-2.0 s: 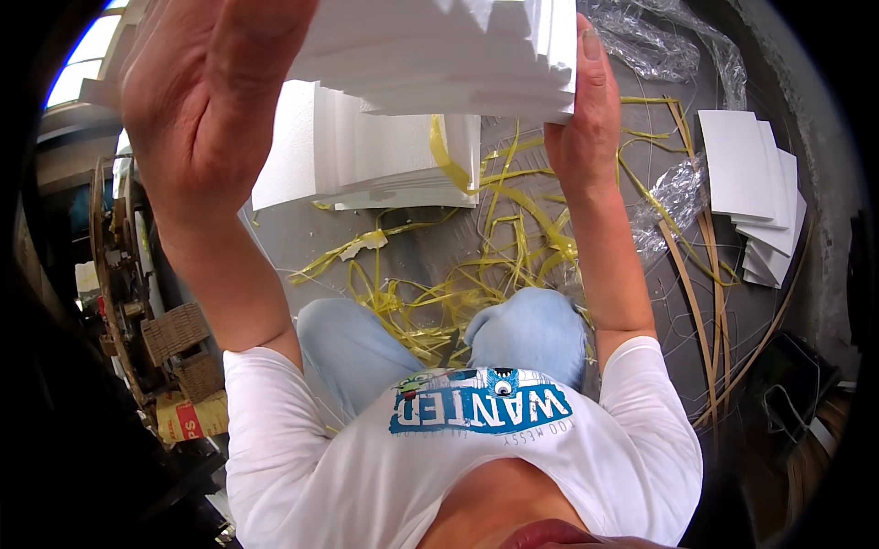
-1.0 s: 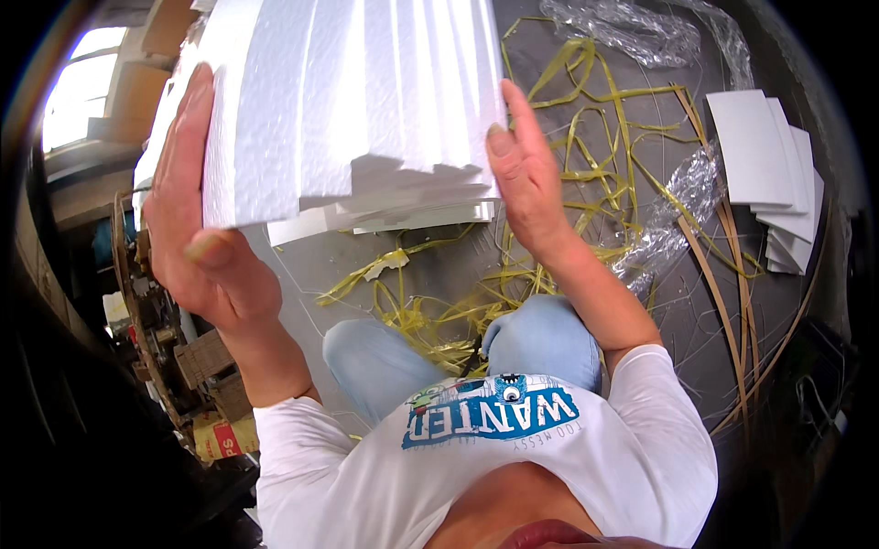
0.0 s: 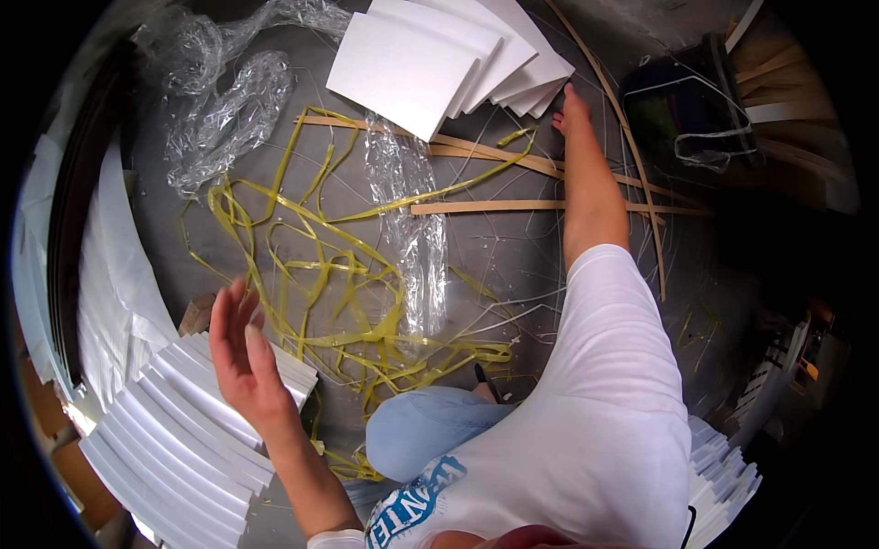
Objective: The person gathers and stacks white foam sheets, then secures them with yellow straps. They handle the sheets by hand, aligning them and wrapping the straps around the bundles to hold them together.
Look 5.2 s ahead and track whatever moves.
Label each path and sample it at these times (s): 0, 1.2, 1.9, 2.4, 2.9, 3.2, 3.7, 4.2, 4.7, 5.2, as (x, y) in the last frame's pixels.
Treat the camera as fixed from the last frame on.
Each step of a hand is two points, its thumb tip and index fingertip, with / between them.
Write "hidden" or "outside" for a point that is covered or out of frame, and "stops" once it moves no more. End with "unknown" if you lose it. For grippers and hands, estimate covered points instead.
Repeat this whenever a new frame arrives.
stack of white foam sheets: (168, 467) (168, 467) (168, 467) (168, 467) (168, 467) (168, 467) (170, 461) (217, 465) (187, 490) (187, 490)
stack of white foam sheets: (433, 62) (288, 221) (282, 222) (250, 114) outside outside (206, 541) (224, 534) outside outside
tangle of yellow straps: (371, 336) (371, 336) (371, 336) (371, 336) (371, 336) (371, 336) (371, 336) (371, 336) (371, 336) (355, 352)
left hand: (253, 332)/(227, 291) (281, 270)/(287, 263) (327, 315)/(272, 288) (287, 523)/(149, 537) unknown
right hand: (567, 80)/(570, 98) (405, 208)/(383, 184) (417, 183)/(365, 177) (507, 53)/(475, 41) unknown

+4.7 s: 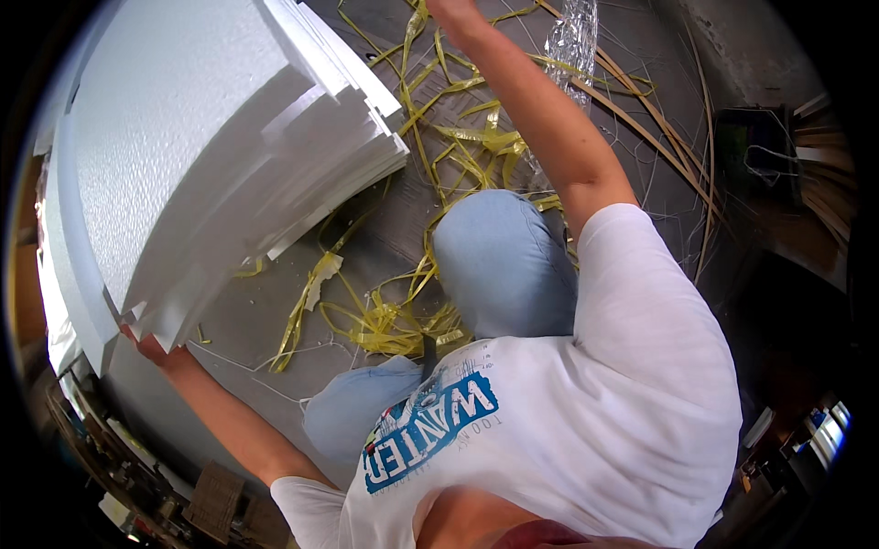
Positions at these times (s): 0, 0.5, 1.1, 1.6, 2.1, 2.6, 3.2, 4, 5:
long yellow strap: hidden hidden hidden hidden hidden hidden (388, 126) (203, 260) (250, 249)
tangle of yellow straps: (460, 158) (468, 149) (500, 183) (437, 249) (383, 316) stops
left hand: (125, 319)/(136, 293) (225, 327)/(248, 323) (335, 273)/(310, 241) (397, 288)/(401, 281) (266, 271)/(266, 279) (268, 294)/(267, 297) (236, 300)/(241, 305) (164, 294)/(166, 294) (190, 298)/(194, 299)
right hand: outside (390, 114)/(385, 111) (555, 158)/(553, 158) (389, 127)/(381, 115) (429, 129)/(431, 125) (376, 75)/(369, 67) (409, 135)/(412, 133) (550, 12)/(551, 17) outside

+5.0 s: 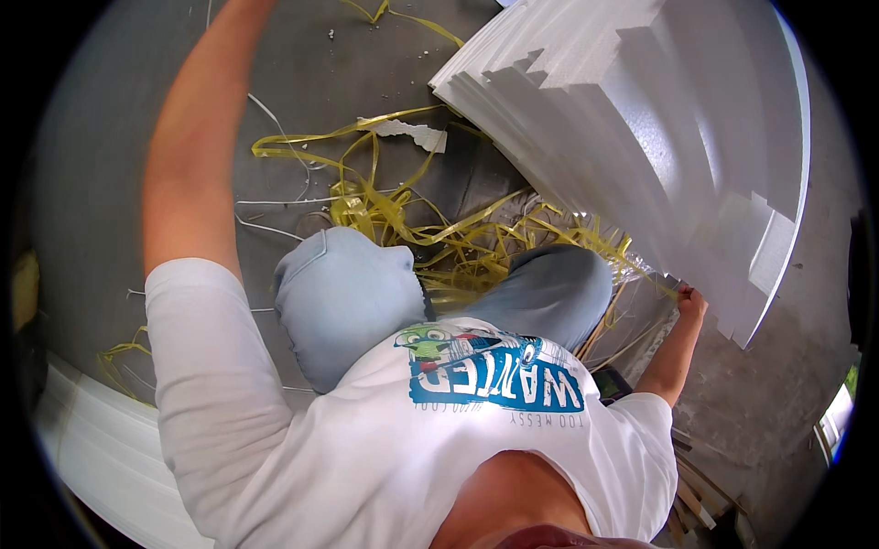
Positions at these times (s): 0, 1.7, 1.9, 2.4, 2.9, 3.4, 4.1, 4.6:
long yellow strap: (419, 25) (812, 328) (839, 381) hidden hidden outside outside outside

